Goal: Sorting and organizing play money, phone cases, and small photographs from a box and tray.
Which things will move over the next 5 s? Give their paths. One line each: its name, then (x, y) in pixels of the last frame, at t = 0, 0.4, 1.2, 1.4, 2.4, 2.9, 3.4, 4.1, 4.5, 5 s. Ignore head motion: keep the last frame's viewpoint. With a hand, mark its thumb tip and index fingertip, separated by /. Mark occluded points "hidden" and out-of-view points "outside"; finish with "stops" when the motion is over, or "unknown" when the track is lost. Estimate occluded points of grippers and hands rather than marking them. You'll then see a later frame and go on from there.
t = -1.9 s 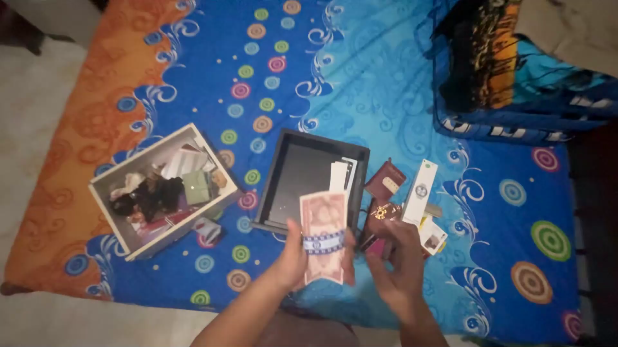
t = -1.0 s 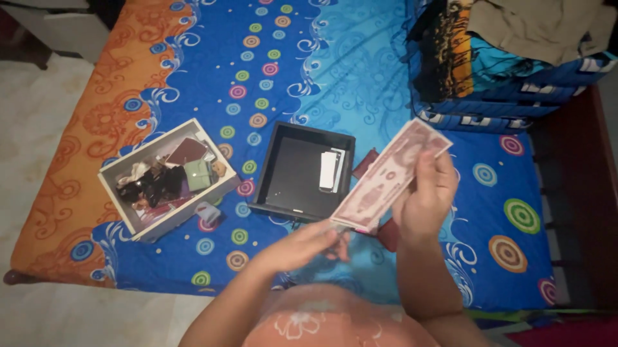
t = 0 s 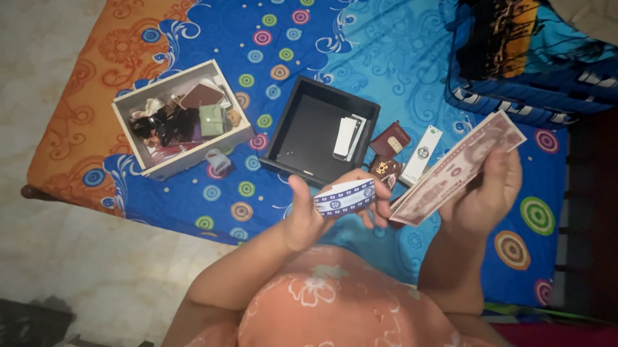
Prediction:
stack of play money: (459, 168) (450, 157) (420, 210) (438, 196) (309, 153) (276, 201) (308, 191) (326, 203) (331, 211) (343, 211)
blue and white paper band: (345, 199) (367, 213) (371, 209) (370, 204) hidden hidden hidden hidden hidden hidden
left hand: (283, 180)/(383, 195) (388, 213)/(383, 177) (395, 242)/(389, 180) (394, 260)/(384, 175) (319, 182)/(358, 159) (310, 220)/(318, 161) (318, 209)/(332, 151) (332, 223)/(353, 164) (346, 239)/(359, 168) (356, 232)/(372, 175)
right hand: (504, 150)/(490, 134) (496, 146)/(485, 135) (414, 212)/(428, 199) (465, 198)/(455, 183) (442, 173)/(425, 128) (337, 201)/(346, 160) (369, 187)/(390, 147) (393, 194)/(414, 151) (376, 190)/(385, 173) (383, 196)/(393, 175)

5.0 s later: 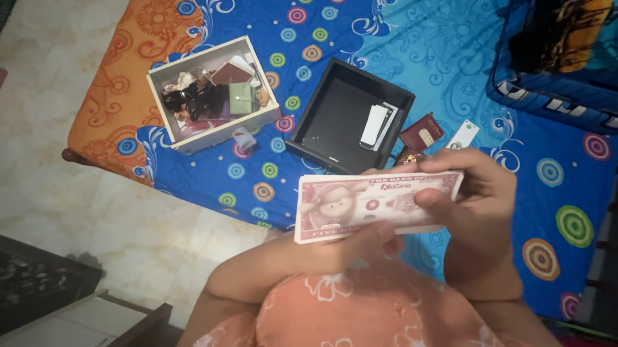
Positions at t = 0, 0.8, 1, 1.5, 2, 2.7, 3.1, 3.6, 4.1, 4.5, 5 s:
stack of play money: (375, 205) (373, 208) (373, 205) (383, 197) (397, 178) (399, 178) (400, 171) (380, 176) (381, 176) (382, 175) (387, 173)
left hand: (388, 229)/(410, 171) (383, 228)/(407, 173) (385, 225)/(408, 171) (391, 230)/(406, 202) (375, 223)/(399, 171) (375, 222)/(399, 170) (377, 211)/(402, 174) (380, 209)/(392, 211) (380, 217)/(388, 159) (387, 222)/(395, 215) (379, 208)/(391, 208)
right hand: (419, 193)/(432, 172) (517, 184)/(449, 154) (446, 212)/(434, 166) (417, 188)/(442, 166) (468, 145)/(492, 145) (476, 147)/(497, 149) (472, 150)/(490, 151) (438, 169)/(457, 169) (415, 193)/(432, 172) (411, 184)/(424, 190) (419, 186)/(431, 182)

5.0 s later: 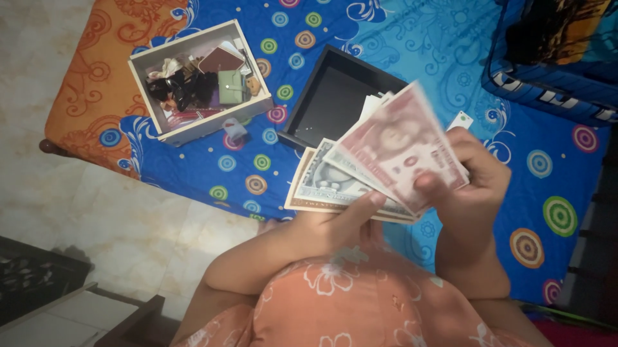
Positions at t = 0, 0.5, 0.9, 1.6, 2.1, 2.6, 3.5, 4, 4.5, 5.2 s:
stack of play money: (384, 162) (391, 156) (426, 145) (425, 156) (424, 154) (429, 154) (428, 150) (431, 148) (433, 149) (382, 164)
left hand: (376, 198)/(388, 198) (377, 202)/(381, 217) (369, 194)/(383, 200) (375, 211)/(387, 203) (374, 208)/(387, 211) (377, 210)/(396, 193) (372, 206)/(388, 207) (365, 203)/(384, 212) (365, 204)/(387, 182) (359, 212)/(378, 210)
right hand: (418, 176)/(430, 172) (427, 162)/(430, 156) (484, 139)/(474, 131) (480, 163)/(475, 127) (481, 160)/(474, 131) (487, 160)/(475, 132) (487, 159)/(479, 131) (496, 156)/(486, 133) (493, 154)/(490, 127) (434, 170)/(456, 144)

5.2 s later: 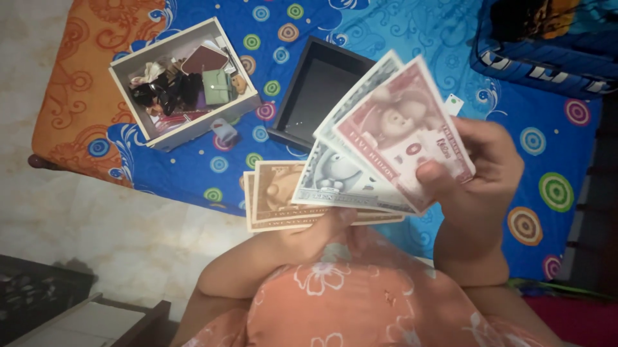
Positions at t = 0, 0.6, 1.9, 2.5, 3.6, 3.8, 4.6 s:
stack of play money: (372, 159) (365, 166) (322, 175) (322, 180) (343, 180) (348, 175) (346, 169)
left hand: (350, 209)/(370, 205) (351, 205)/(374, 206) (317, 197)/(363, 198) (324, 200)/(356, 179) (343, 216)/(348, 166) (344, 220)/(340, 155) (348, 204)/(346, 133)
right hand: (424, 162)/(446, 134) (415, 172)/(428, 140) (442, 169)/(437, 145) (431, 165)/(426, 175) (471, 168)/(458, 176) (480, 163)/(463, 170) (468, 157)/(458, 165)

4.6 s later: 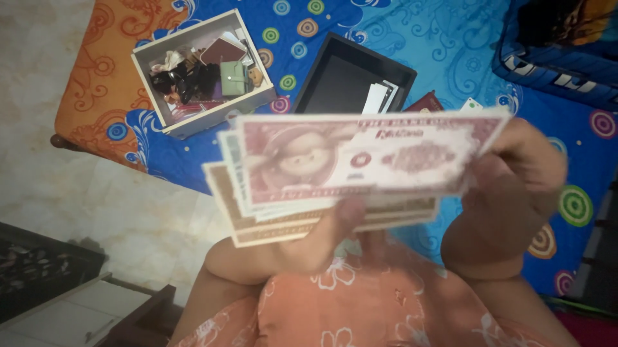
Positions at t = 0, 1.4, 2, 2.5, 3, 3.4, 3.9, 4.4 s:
stack of play money: (357, 169) (431, 151) (434, 152) (439, 148) (433, 143) (387, 158) (370, 153) (364, 145)
blue and white paper band: hidden (353, 156) (351, 156) (343, 173) (335, 188) (330, 199) (317, 197) hidden
left hand: (358, 204)/(361, 132) (367, 211)/(388, 153) (372, 206)/(387, 150) (368, 197)/(383, 143) (373, 194)/(383, 141) (372, 188)/(376, 161) (369, 179)/(372, 147) (369, 171)/(361, 139)
right hand: (485, 163)/(473, 170) (478, 131)/(497, 122) (482, 140)/(500, 119) (496, 136)/(512, 118) (482, 145)/(499, 114) (426, 162)/(434, 132) (423, 150)/(426, 140) (426, 146)/(429, 133)

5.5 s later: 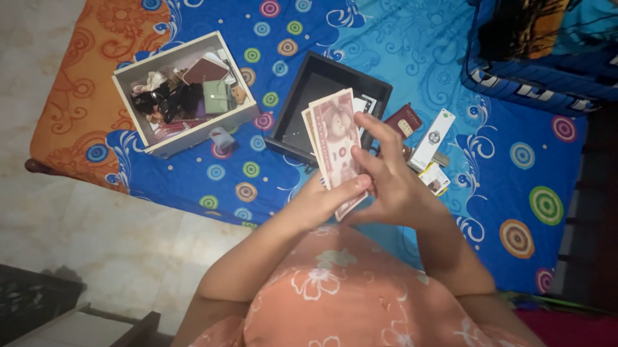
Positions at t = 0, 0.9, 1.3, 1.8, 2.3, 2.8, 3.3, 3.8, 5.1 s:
stack of play money: (338, 152) (351, 157) (348, 153) (350, 159) (342, 146) (369, 126) (376, 115) (383, 120) (350, 175)
left hand: (362, 181)/(372, 168) (370, 200)/(363, 162) (366, 194)/(363, 155) (364, 194)/(365, 160) (367, 192)/(358, 151) (331, 160)/(338, 131) (353, 171)/(351, 140) (351, 173)/(353, 143) (347, 192)/(331, 179)
right hand: (339, 222)/(352, 148) (336, 164)/(347, 124) (332, 168)/(339, 122) (332, 158)/(334, 127) (355, 149)/(336, 133) (381, 124)/(375, 114) (384, 116)/(378, 101) (389, 114)/(384, 105) (358, 166)/(354, 165)

